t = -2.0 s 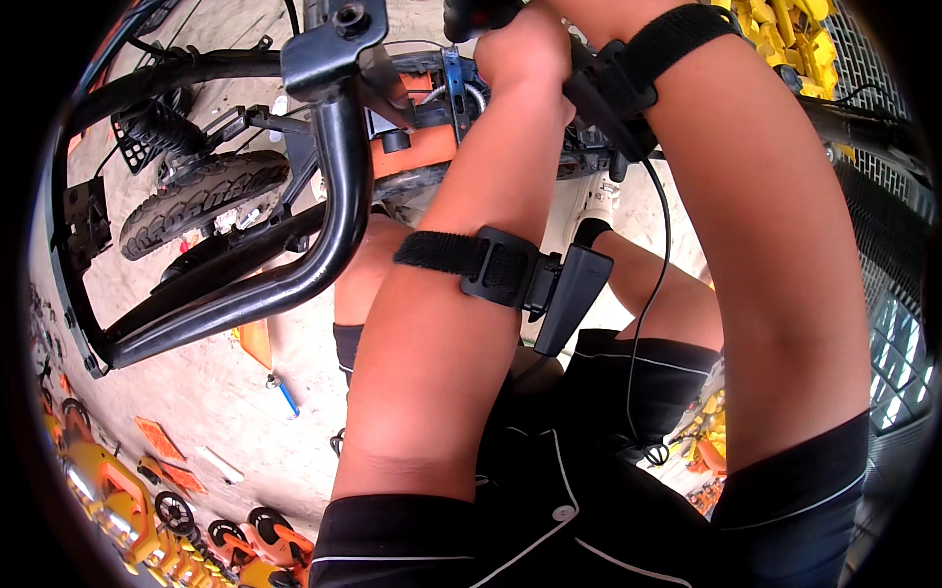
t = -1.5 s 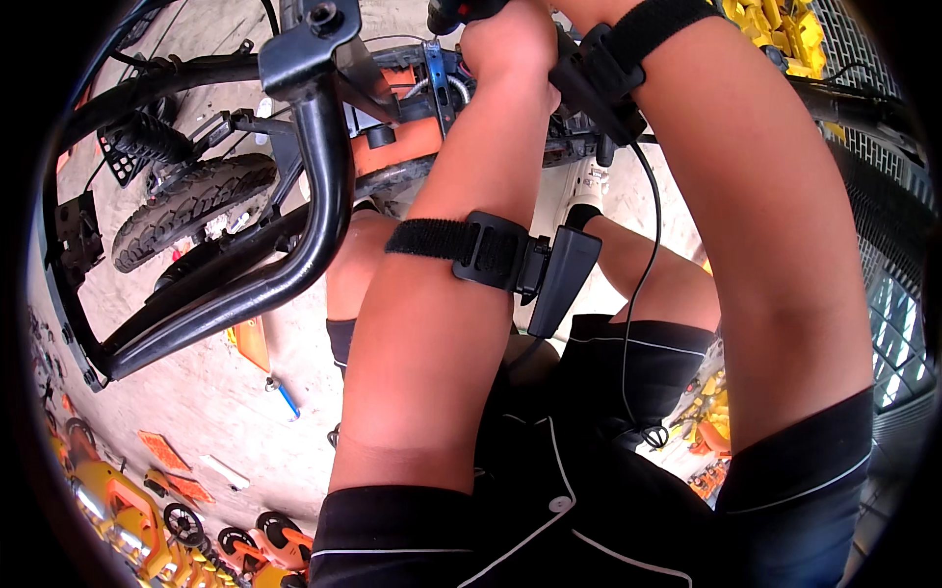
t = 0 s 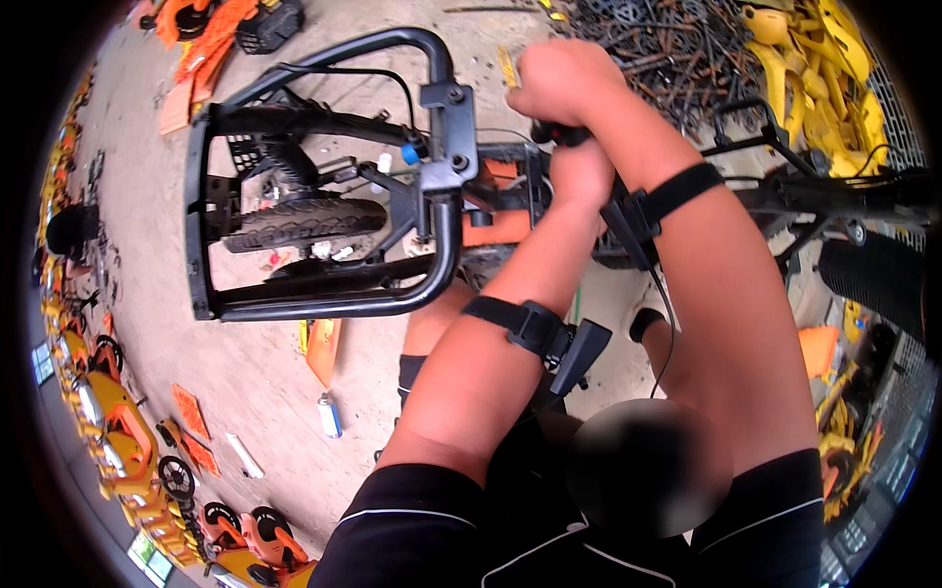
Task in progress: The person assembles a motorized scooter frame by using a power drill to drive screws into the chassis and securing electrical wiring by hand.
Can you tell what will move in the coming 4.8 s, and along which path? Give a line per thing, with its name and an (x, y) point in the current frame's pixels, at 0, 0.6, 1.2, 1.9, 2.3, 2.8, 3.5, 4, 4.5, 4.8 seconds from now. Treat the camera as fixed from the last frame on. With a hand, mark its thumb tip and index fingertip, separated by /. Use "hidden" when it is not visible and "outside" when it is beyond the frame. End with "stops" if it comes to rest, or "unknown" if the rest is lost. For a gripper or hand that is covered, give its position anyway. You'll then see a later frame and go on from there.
black and teal cordless drill: (564, 134) (554, 136) (543, 139) (544, 138) (547, 134) (547, 128) (547, 118) (546, 117) (547, 113) (561, 114)
left hand: (602, 127)/(614, 135) (574, 140)/(590, 150) (580, 143)/(592, 157) (577, 140)/(591, 155) (584, 140)/(596, 158) (573, 114)/(586, 132) (584, 126)/(596, 141) (591, 128)/(601, 143) (588, 133)/(597, 148) (600, 132)/(611, 146)
right hand: (527, 93)/(544, 86) (517, 97)/(517, 97) (527, 99)/(526, 98) (524, 94)/(529, 94) (516, 85)/(526, 81) (514, 92)/(519, 84) (498, 89)/(503, 69) (482, 83)/(498, 54) (478, 76)/(494, 39) (500, 54)/(519, 19)

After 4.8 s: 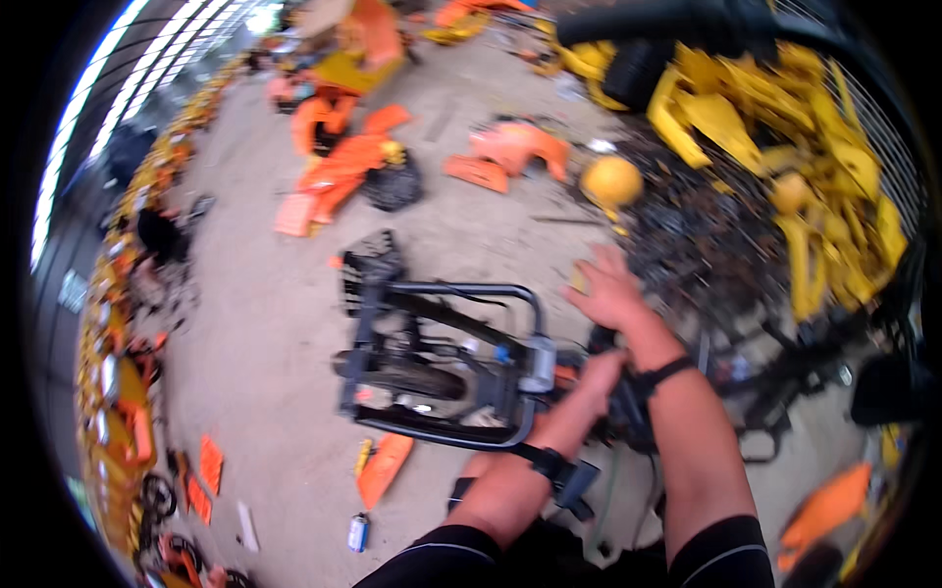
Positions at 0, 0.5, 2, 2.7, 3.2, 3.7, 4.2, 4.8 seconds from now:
black and teal cordless drill: (602, 338) (592, 346) (609, 348) (599, 344) (590, 365) (586, 359) (585, 365) (577, 380)
left hand: (627, 350)/(636, 358) (624, 352)/(628, 361) (636, 354)/(633, 358) (633, 356)/(631, 362) (607, 357)/(603, 366) (593, 352)/(588, 363) (590, 338)/(546, 297) (575, 330)/(563, 321)
right hand: (566, 296)/(580, 264) (557, 314)/(574, 284) (583, 317)/(593, 313) (573, 303)/(588, 291) (603, 419)/(593, 420) (583, 402)/(572, 406) (573, 402)/(565, 407) (583, 401)/(573, 410)

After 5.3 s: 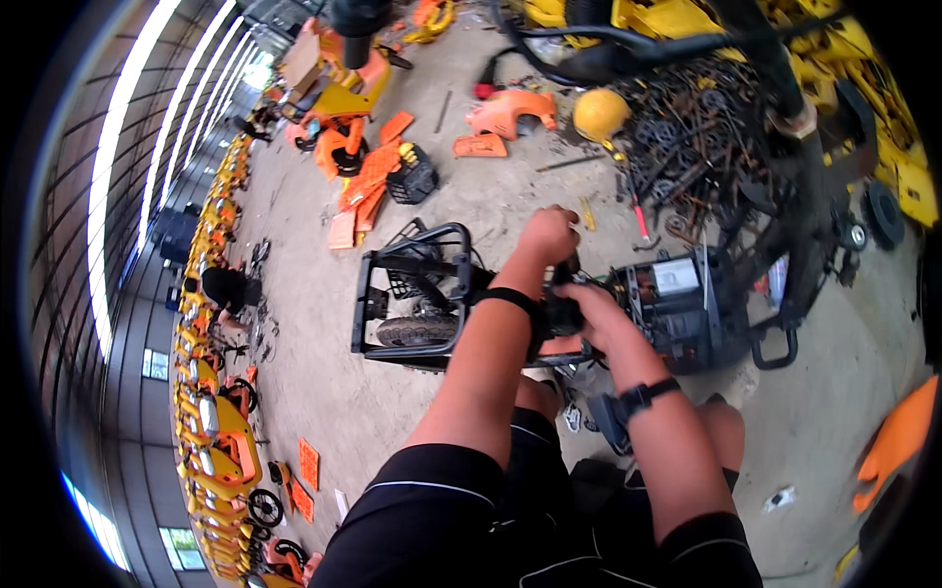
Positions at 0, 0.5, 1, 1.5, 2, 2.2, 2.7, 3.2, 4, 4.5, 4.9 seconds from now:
black and teal cordless drill: (562, 287) (550, 261) (544, 257) (545, 258) (545, 256) (548, 256) (555, 255) stops
left hand: (572, 235)/(573, 222) (552, 238)/(554, 226) (546, 229)/(539, 227) (545, 228)/(538, 228) (544, 226)/(538, 227) (546, 225)/(541, 225) (558, 223)/(551, 225) stops
right hand: (557, 288)/(553, 292) (521, 272)/(527, 279) (520, 271)/(517, 281) (523, 276)/(520, 285) (520, 271)/(520, 281) (525, 271)/(522, 283) (533, 271)/(527, 283) stops

